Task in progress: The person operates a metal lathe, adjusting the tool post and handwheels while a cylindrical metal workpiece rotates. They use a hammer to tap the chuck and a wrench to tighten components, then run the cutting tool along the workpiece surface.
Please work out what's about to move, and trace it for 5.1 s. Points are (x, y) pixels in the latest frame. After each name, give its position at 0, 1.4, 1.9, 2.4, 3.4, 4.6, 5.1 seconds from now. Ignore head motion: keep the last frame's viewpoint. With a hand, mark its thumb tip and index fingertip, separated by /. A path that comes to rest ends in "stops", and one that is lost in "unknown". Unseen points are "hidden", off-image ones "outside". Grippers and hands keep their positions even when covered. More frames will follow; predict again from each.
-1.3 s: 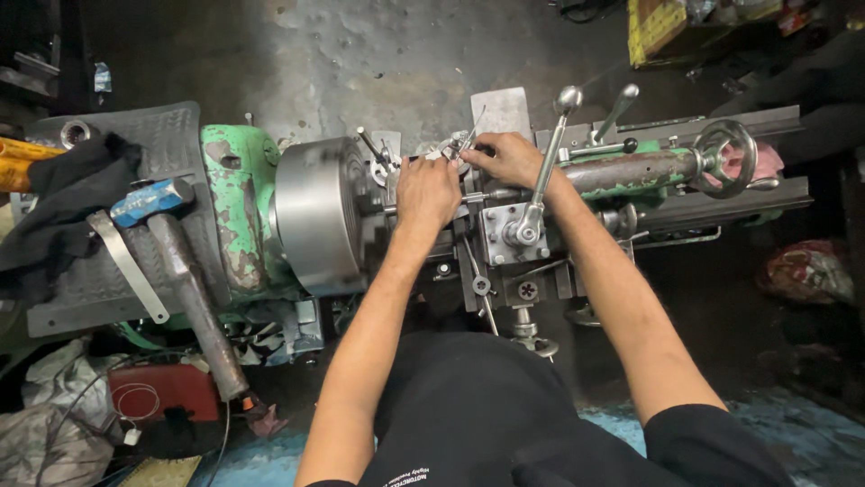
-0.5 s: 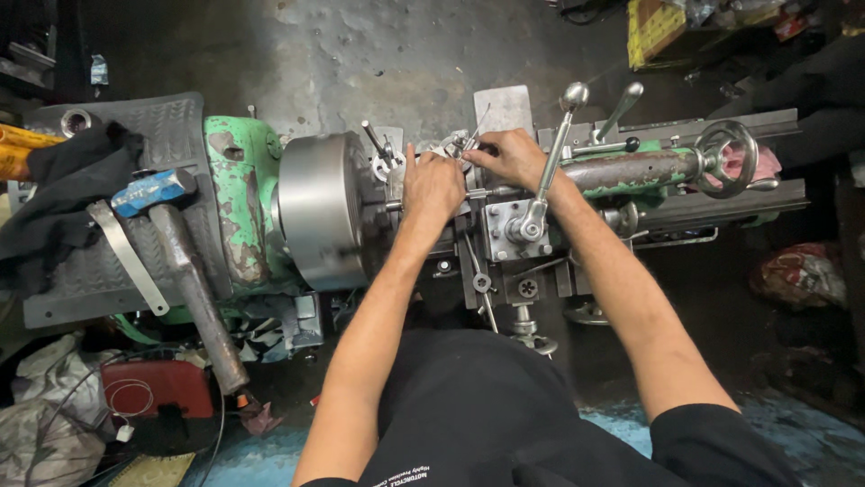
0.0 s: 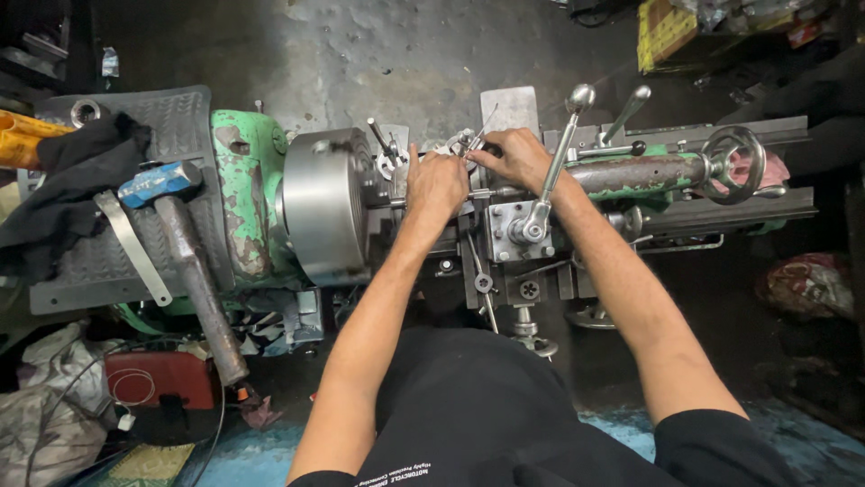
left hand: (463, 161)/(456, 169) (462, 160)/(455, 156) (461, 161)/(451, 158) (461, 162)/(452, 157) (461, 163)/(452, 159) (443, 255)/(444, 245) (440, 177)/(438, 173)
right hand: (470, 157)/(481, 148) (471, 157)/(482, 141) (473, 155)/(482, 138) (471, 154)/(481, 144) (476, 144)/(480, 158) (678, 191)/(671, 187) (678, 253)/(671, 249)

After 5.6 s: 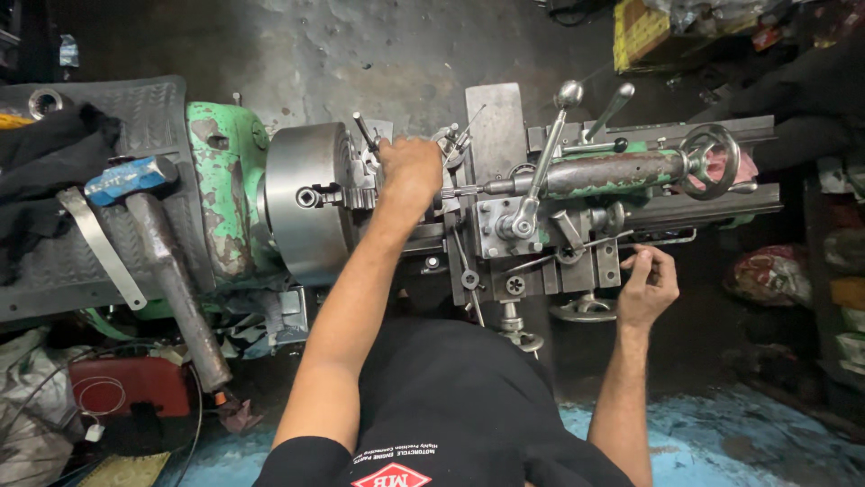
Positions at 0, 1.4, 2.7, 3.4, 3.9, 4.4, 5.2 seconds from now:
black power switch lever: hidden (272, 319) (275, 320) (286, 323) stops
left hand: (425, 167)/(426, 162) (275, 323)/(262, 322) (314, 329)/(256, 308) (314, 319)/(270, 316) stops
right hand: (644, 252)/(639, 249) (511, 149)/(508, 137) (527, 133)/(528, 126) (542, 140)/(542, 135) (658, 237)/(679, 232) (614, 290)/(621, 286) (610, 286)/(626, 283)

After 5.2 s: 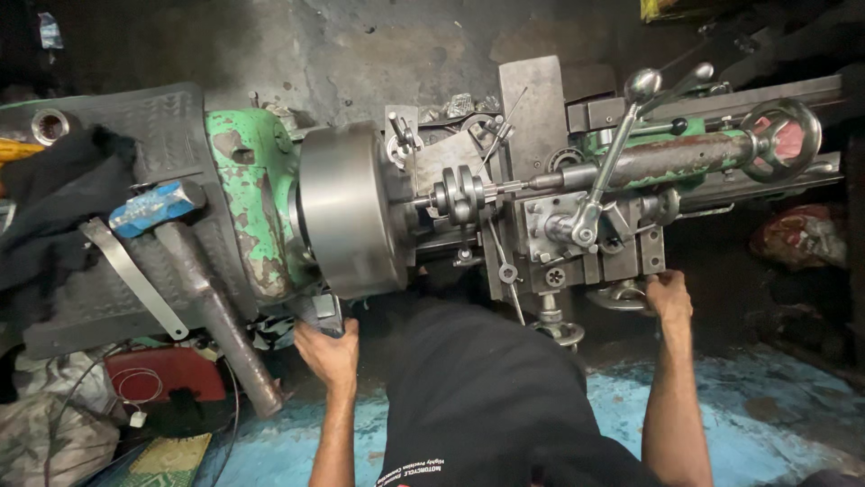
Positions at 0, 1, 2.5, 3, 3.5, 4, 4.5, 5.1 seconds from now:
left hand: (349, 319)/(298, 317) (401, 322)/(389, 313) (437, 225)/(446, 218) (417, 274)/(411, 265) (408, 270)/(395, 262) (410, 271)/(401, 265) stops
right hand: (649, 273)/(665, 269) (670, 224)/(656, 221) (648, 267)/(637, 259) (639, 263)/(632, 257) (573, 202)/(566, 201) (569, 201)/(566, 199) stops

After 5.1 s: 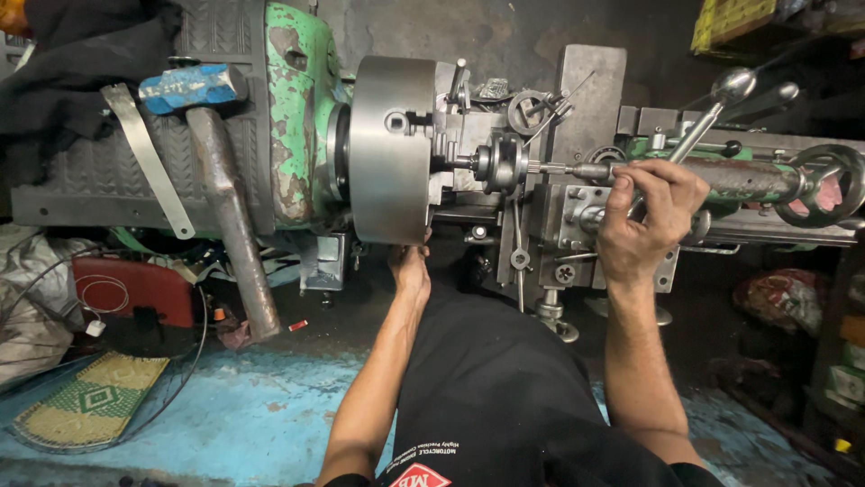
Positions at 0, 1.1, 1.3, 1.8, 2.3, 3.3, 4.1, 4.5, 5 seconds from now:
T-handle chuck key: hidden hidden hidden hidden (354, 306) (421, 317) (423, 305) stops
left hand: (416, 235)/(412, 227) (397, 246)/(384, 238) (372, 257)/(353, 246) (361, 251)/(355, 246) (384, 312)/(388, 299) (309, 259)/(288, 265) (331, 279)/(271, 253) (334, 282)/(276, 265) (332, 277)/(276, 260)
right hand: (621, 175)/(619, 175) (638, 194)/(633, 193) (626, 243)/(623, 239) (440, 280)/(437, 277) (393, 303)/(376, 274) (420, 326)/(423, 309) (425, 316)/(428, 303) stops

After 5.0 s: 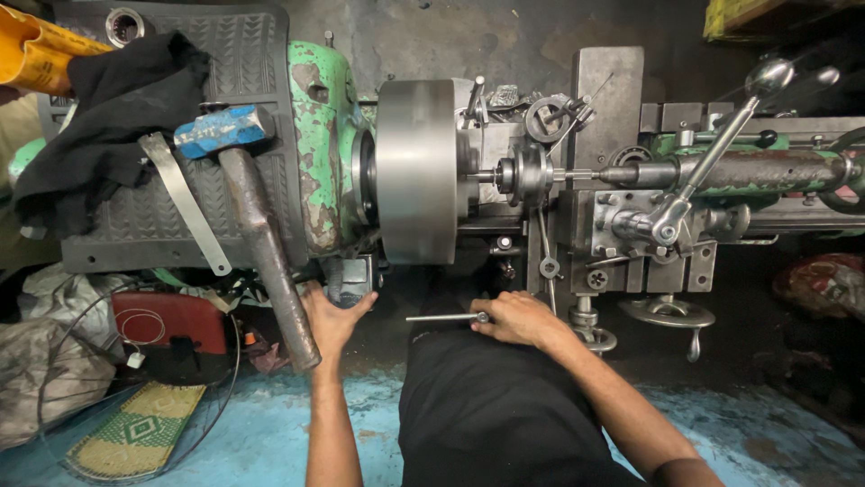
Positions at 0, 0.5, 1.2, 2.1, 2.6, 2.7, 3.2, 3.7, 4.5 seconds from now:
T-handle chuck key: (470, 318) (474, 315) (485, 319) (486, 316) (488, 314) (487, 314) (488, 313) (493, 312) (495, 310)
left hand: (374, 296)/(317, 282) (401, 294)/(385, 283) (422, 251)/(417, 244) (430, 251)/(422, 243) (428, 260)/(418, 251) (427, 260)/(419, 254) stops
right hand: (472, 329)/(472, 314) (477, 326)/(477, 310) (487, 331)/(488, 313) (489, 327)/(490, 310) (491, 325)/(492, 307) (492, 324)/(492, 307) (491, 324)/(492, 307) (497, 322)/(498, 305) (498, 322)/(499, 305)

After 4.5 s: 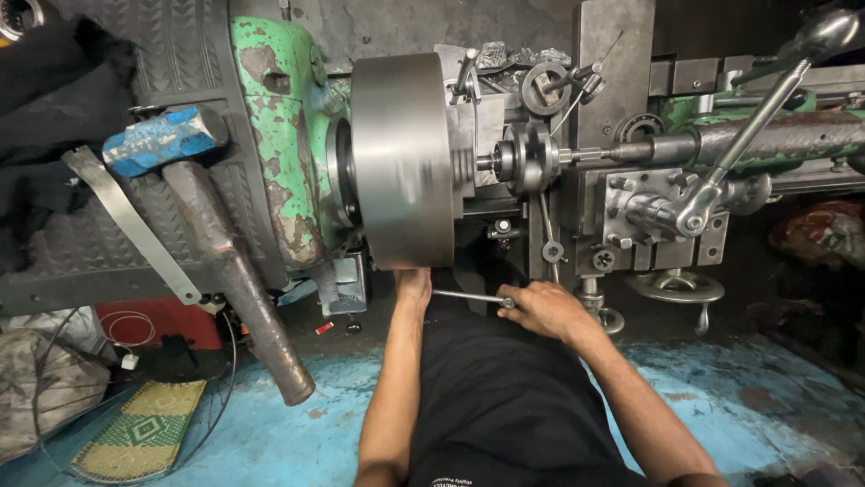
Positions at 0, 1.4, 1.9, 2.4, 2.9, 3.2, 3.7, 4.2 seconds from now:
T-handle chuck key: (496, 300) (490, 301) (483, 298) (484, 296) stops
black power switch lever: (326, 288) (326, 288) (326, 288) (322, 299) (335, 301) (339, 304) (325, 298) (321, 297)
left hand: (419, 245)/(415, 243) (425, 257)/(418, 255) (367, 292)/(345, 285) (333, 287)/(315, 285) (346, 281)/(320, 279) (363, 288)/(320, 280) (375, 295)/(313, 273) (372, 295)/(320, 284)
right hand: (500, 314)/(500, 295) (493, 315)/(494, 297) (484, 311)/(488, 294) (486, 308)/(489, 292) (479, 308)/(482, 292) (475, 305)/(479, 290) (479, 303)/(483, 287) (487, 303)/(484, 286)

